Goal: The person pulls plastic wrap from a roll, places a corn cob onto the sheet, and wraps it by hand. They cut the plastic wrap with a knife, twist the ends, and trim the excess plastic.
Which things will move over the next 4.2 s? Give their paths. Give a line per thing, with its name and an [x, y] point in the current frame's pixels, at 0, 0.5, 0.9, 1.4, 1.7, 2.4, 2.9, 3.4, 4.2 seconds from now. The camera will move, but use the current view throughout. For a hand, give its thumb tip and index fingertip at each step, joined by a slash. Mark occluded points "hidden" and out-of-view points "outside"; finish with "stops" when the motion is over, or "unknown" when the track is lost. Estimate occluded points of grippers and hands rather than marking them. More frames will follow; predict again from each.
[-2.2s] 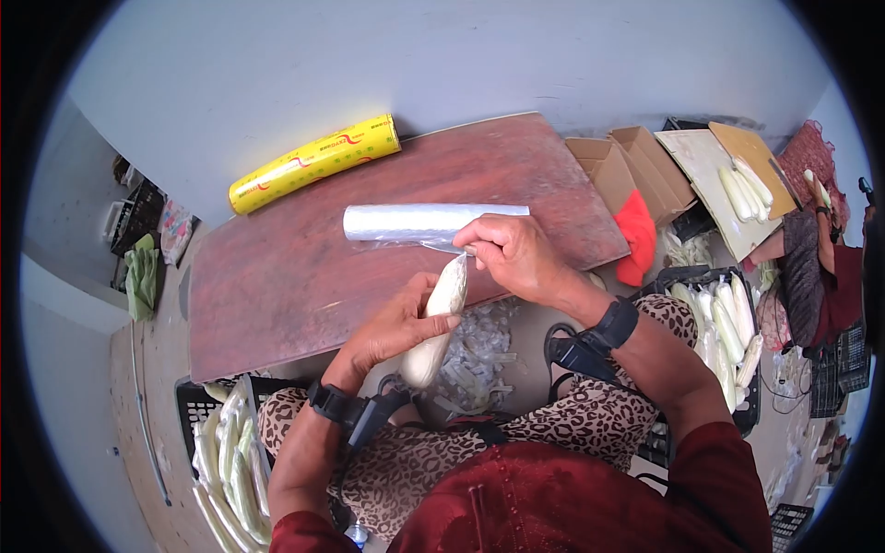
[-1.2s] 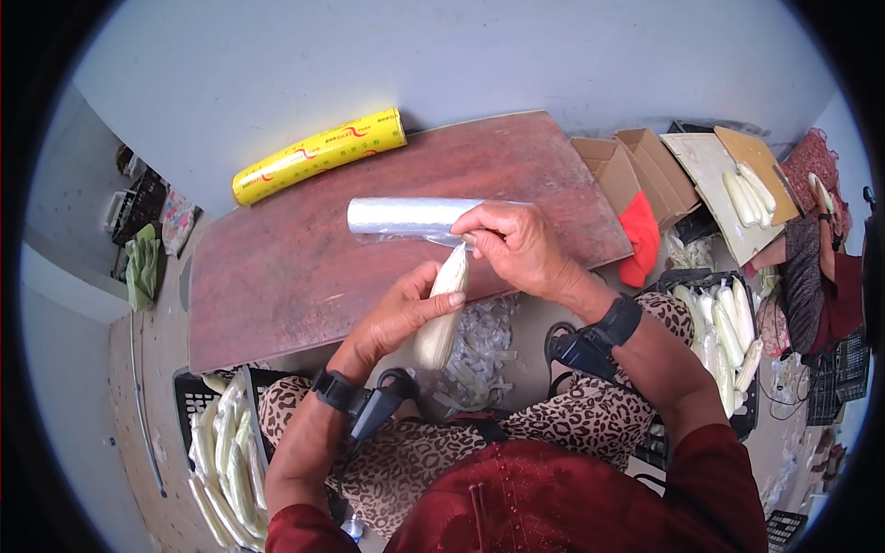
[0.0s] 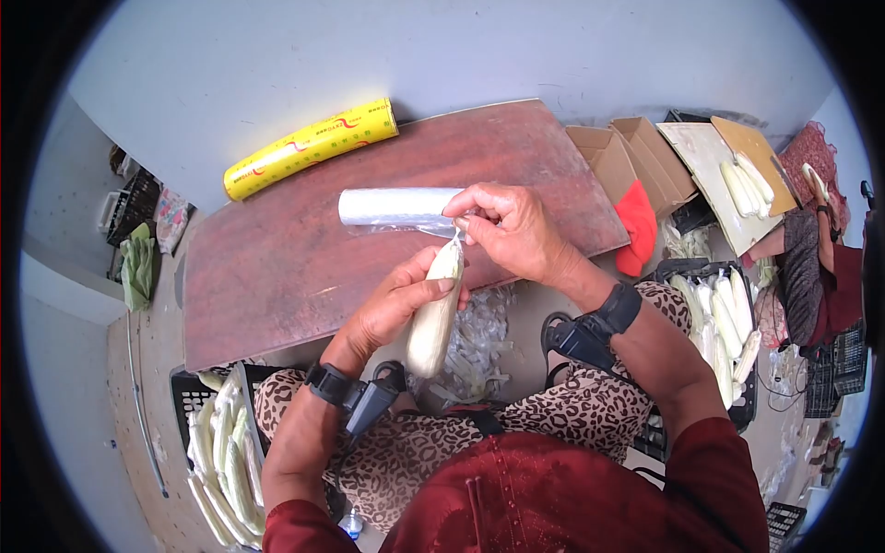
plastic-wrapped corn cob: [436, 308] [423, 309] [394, 287] [388, 277] [383, 269] [373, 230] [355, 225] [328, 211] [314, 207]
left hand: [453, 277]/[463, 271] [439, 258]/[452, 271] [357, 218]/[397, 229] [342, 211]/[382, 216] [331, 206]/[374, 210] [358, 197]/[380, 196] [344, 191]/[362, 195] [294, 178]/[320, 181] [279, 175]/[304, 173]
right hand: [468, 219]/[451, 213] [466, 210]/[454, 202] [426, 291]/[429, 243] [407, 315]/[416, 284] [400, 327]/[414, 291] [401, 300]/[400, 256] [393, 313]/[385, 258] [403, 313]/[395, 308] [402, 283]/[407, 294]

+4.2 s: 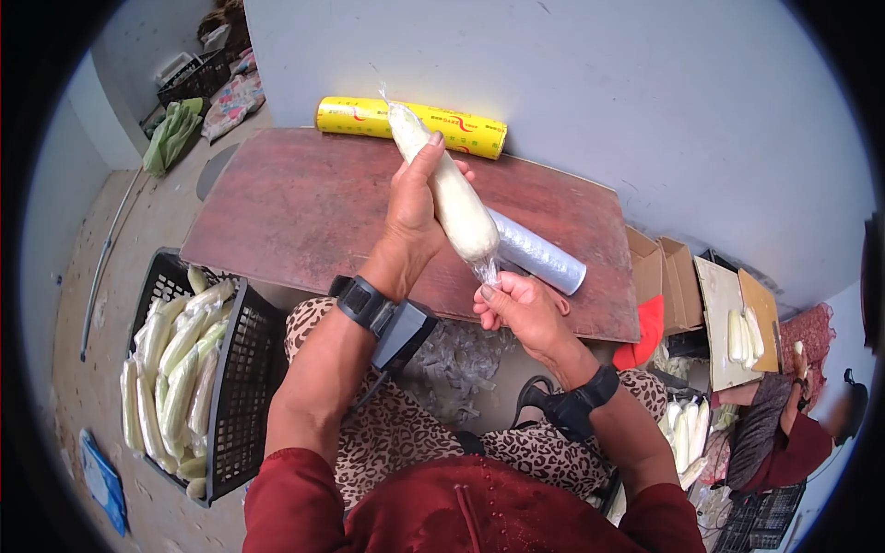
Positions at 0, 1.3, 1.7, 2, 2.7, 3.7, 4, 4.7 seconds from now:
plastic-wrapped corn cob: [445, 184] [448, 188] [445, 190] [457, 197] [452, 197] [457, 202] stops
left hand: [437, 137]/[447, 149] [434, 136]/[451, 151] [432, 139]/[448, 152] [452, 151]/[463, 164] [441, 145]/[457, 162] [445, 150]/[458, 162] [445, 152]/[456, 162] [438, 148]/[462, 163]
right hand: [482, 289]/[476, 301] [493, 291]/[489, 299] [508, 300]/[505, 300] [516, 272]/[498, 267] [489, 300]/[477, 307] [484, 298]/[482, 310] [480, 316]/[480, 325] [505, 274]/[471, 278]

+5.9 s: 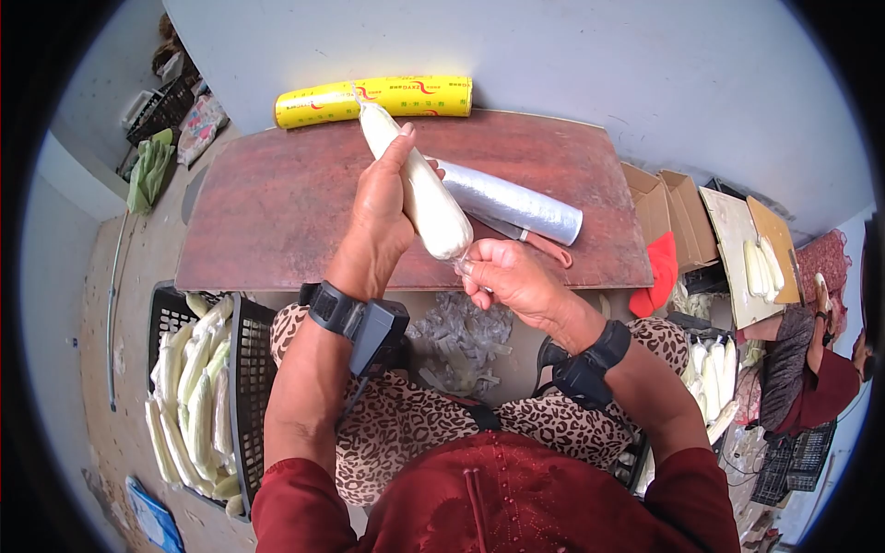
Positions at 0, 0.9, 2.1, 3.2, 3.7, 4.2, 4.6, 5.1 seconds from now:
plastic-wrapped corn cob: [418, 181] [440, 158] [436, 146] [437, 155] [445, 151] [456, 149] [441, 154] [433, 155]
left hand: [410, 128]/[422, 149] [442, 158]/[436, 130] [468, 160]/[456, 141] [458, 165]/[454, 151] [462, 172]/[463, 149] [481, 175]/[475, 156] [460, 160]/[458, 160] [449, 154]/[450, 160]
right hand: [461, 268]/[460, 273] [486, 242]/[486, 249] [488, 238]/[483, 245] [489, 240]/[491, 244] [491, 243]/[492, 246] [485, 244]/[485, 252] [476, 244]/[478, 255] [477, 245]/[479, 250]

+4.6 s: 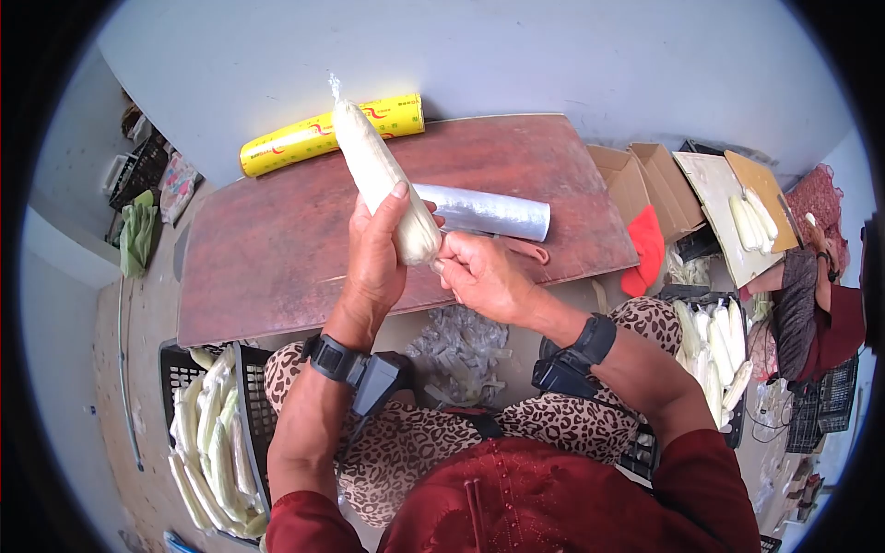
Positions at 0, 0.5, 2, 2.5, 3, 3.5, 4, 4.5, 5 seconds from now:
plastic-wrapped corn cob: [386, 182] [378, 185] [374, 165] [358, 168] [372, 170] [378, 163] [381, 161] [388, 162] [385, 167]
left hand: [401, 186]/[404, 184] [390, 182]/[397, 185] [404, 183]/[393, 160] [372, 173]/[383, 164] [386, 179]/[396, 167] [398, 194]/[402, 159] [402, 192]/[409, 162] [415, 190]/[410, 167] [429, 200]/[424, 171]
right hand: [438, 262]/[443, 272] [439, 262]/[442, 267] [454, 236]/[455, 231] [471, 213]/[458, 237] [448, 236]/[454, 254] [462, 235]/[471, 240] [472, 205]/[445, 234] [452, 229]/[451, 242] [451, 238]/[455, 249]

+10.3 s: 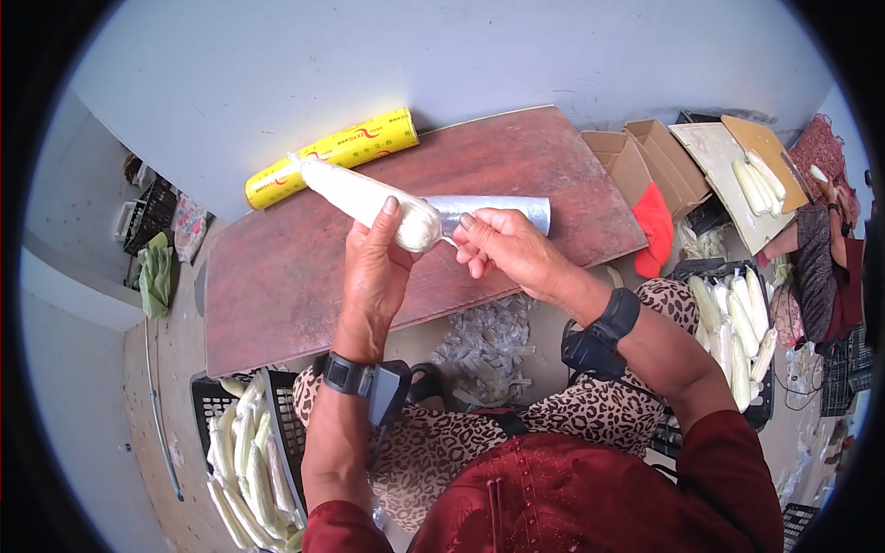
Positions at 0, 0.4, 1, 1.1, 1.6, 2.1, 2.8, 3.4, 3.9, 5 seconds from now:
plastic-wrapped corn cob: [372, 203] [374, 202] [384, 204] [383, 205] [386, 205] [383, 208] [390, 203] [387, 207] [375, 212] [395, 313]
left hand: [382, 200]/[401, 194] [389, 203]/[403, 195] [427, 227]/[420, 201] [422, 228]/[419, 202] [410, 221]/[417, 206] [409, 219]/[413, 207] [432, 231]/[422, 207] [438, 238]/[418, 207] [442, 235]/[421, 200] [414, 243]/[456, 252]
right hand: [460, 220]/[456, 245] [451, 247]/[451, 252] [463, 239]/[460, 243] [463, 240]/[460, 243] [458, 251]/[458, 254] [455, 246]/[454, 254] [455, 242]/[454, 255] [450, 250]/[456, 249] [457, 232]/[449, 228] [450, 272]/[445, 252]

